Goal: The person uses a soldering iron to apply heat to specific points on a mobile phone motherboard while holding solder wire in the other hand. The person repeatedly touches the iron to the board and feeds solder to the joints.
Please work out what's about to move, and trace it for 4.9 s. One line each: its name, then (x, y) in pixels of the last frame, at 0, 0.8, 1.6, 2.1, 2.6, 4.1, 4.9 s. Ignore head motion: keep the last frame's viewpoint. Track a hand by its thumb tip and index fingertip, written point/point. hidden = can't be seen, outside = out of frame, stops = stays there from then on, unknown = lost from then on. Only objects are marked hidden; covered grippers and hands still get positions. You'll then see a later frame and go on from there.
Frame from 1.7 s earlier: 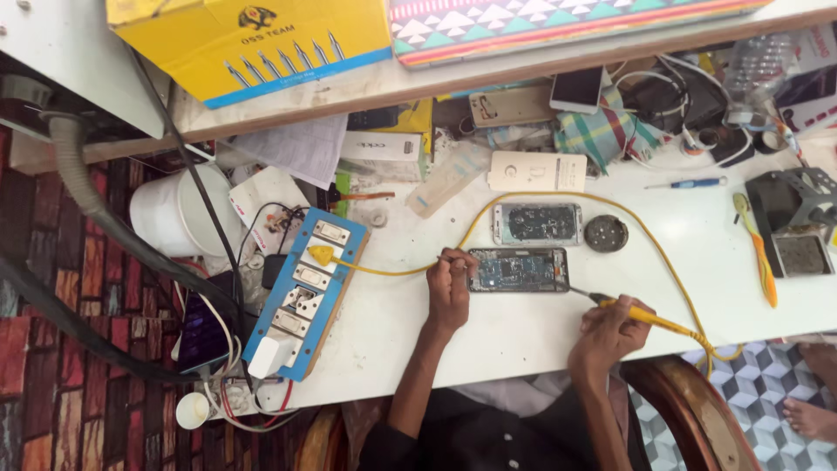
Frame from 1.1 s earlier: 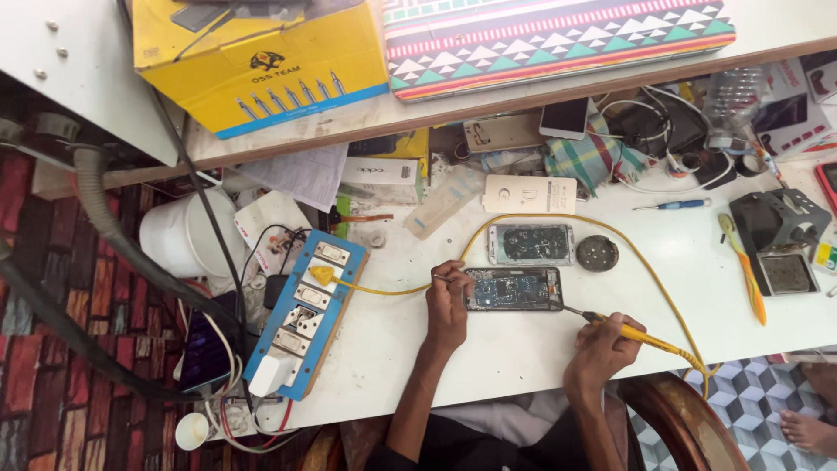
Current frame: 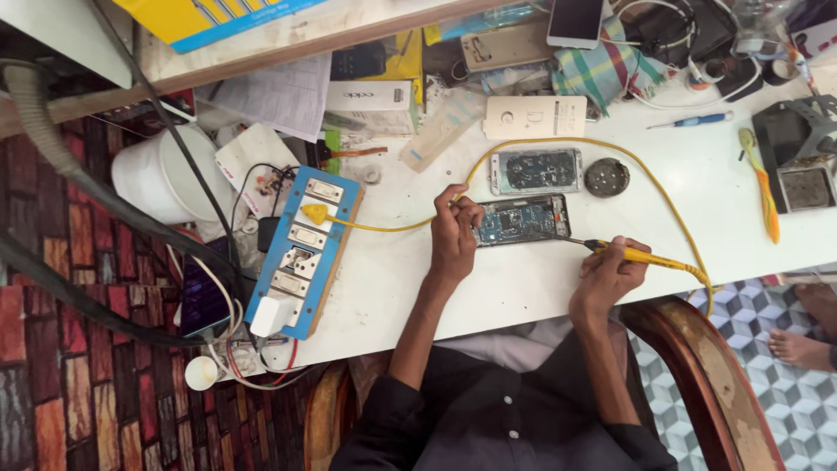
thin metal tweezers: (464, 213) (454, 214) (450, 216) (446, 220) (450, 215) stops
left hand: (468, 205)/(465, 188) (461, 210)/(451, 189) (458, 213)/(448, 197) (449, 215)/(436, 196) (457, 213)/(450, 203) (447, 209)/(443, 206) (443, 205)/(442, 202)
right hand: (622, 238)/(618, 245) (635, 243)/(630, 249) (625, 238)/(619, 245) (631, 240)/(624, 245) (633, 238)/(624, 243) stops

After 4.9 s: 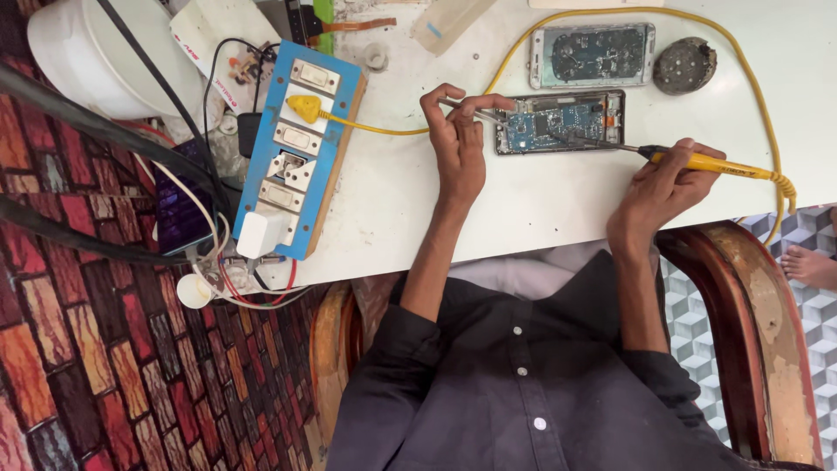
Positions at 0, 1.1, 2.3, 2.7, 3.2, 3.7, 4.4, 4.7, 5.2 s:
left hand: (463, 102)/(463, 99) (478, 106)/(478, 102) (486, 112)/(482, 111) (491, 112)/(488, 108) (483, 111)/(481, 108) (489, 111)/(483, 111) stops
right hand: (693, 142)/(683, 147) (695, 146)/(683, 152) (702, 148)/(687, 158) (702, 144)/(685, 157) (709, 148)/(693, 163) (704, 144)/(689, 158) (705, 149)/(690, 156) (701, 147)/(686, 162) (700, 146)/(684, 159)

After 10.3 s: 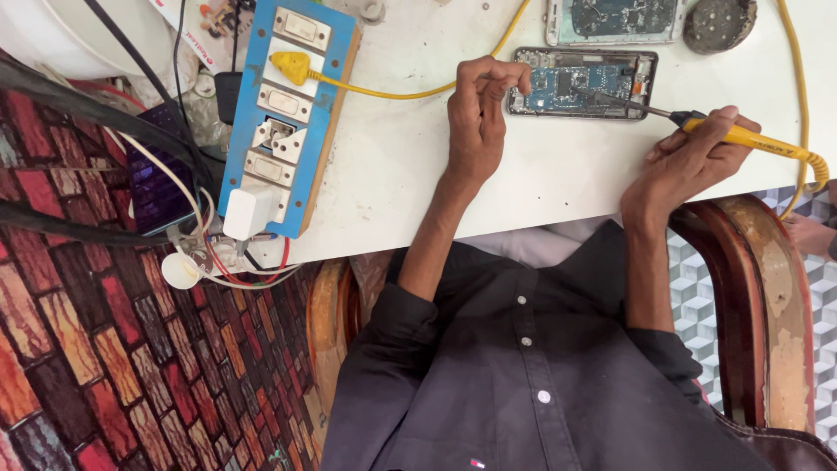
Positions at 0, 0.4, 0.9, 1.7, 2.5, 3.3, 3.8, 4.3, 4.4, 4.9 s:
yellow soldering iron: (722, 131) (722, 130) (723, 131) (725, 130) (713, 138) (706, 135) (699, 144) (700, 154) stops
left hand: (503, 75)/(504, 72) (504, 74)/(503, 72) (508, 75)/(508, 73) (507, 76)/(508, 70) (504, 79)/(504, 77) (499, 91)/(498, 88) (495, 92)/(494, 87) (497, 91)/(493, 86) (494, 88)/(490, 86) (487, 87)/(484, 86)
right hand: (734, 115)/(710, 124) (735, 113)/(710, 124) (735, 114)/(713, 123) (736, 115)/(714, 120) (728, 120)/(708, 131) (717, 115)/(698, 127) (700, 123)/(687, 138) (703, 130)/(686, 139) (700, 130)/(684, 140) (696, 134)/(684, 142)

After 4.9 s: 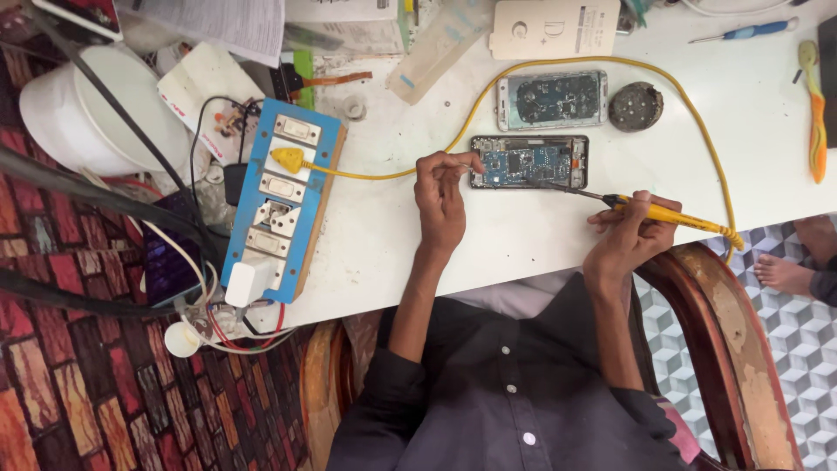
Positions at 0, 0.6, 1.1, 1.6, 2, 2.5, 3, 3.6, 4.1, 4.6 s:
thin metal tweezers: hidden (468, 151) (470, 150) (482, 168) (474, 166) (492, 136) (460, 162) (457, 161) (468, 151) (468, 151)
left hand: (458, 163)/(456, 162) (459, 144)/(452, 144) (465, 141)/(464, 143) (482, 157)/(483, 152) (470, 160)/(472, 154) (471, 128)/(467, 124) (459, 155)/(458, 151) (453, 152)/(455, 151) (442, 139)/(444, 132) (457, 134)/(467, 132)

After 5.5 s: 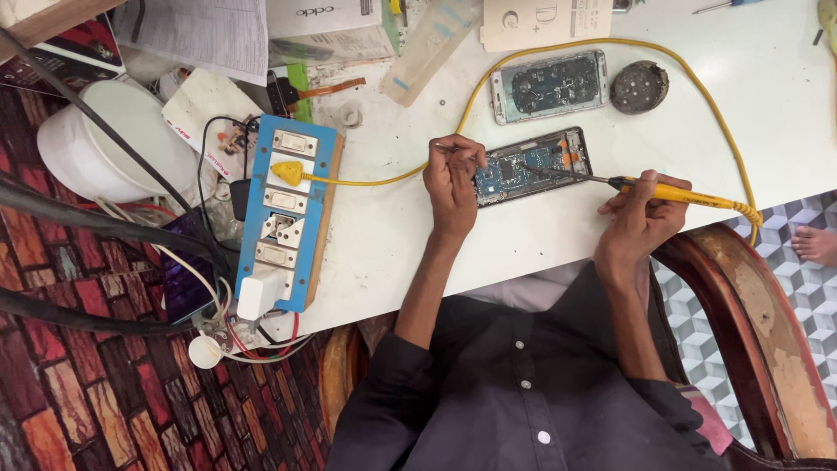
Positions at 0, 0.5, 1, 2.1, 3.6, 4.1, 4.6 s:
yellow soldering iron: (655, 190) (669, 191) (655, 188) (652, 188) (639, 178) stops
left hand: (460, 145)/(470, 149) (472, 153)/(479, 152) (475, 160)/(488, 163) (477, 157)/(492, 164) (482, 153)/(490, 158) (478, 154)/(473, 114) (476, 153)/(476, 130)
right hand: (652, 172)/(645, 179) (670, 175)/(657, 184) (652, 171)/(646, 180) (651, 170)/(644, 180) (631, 163)/(627, 170) stops

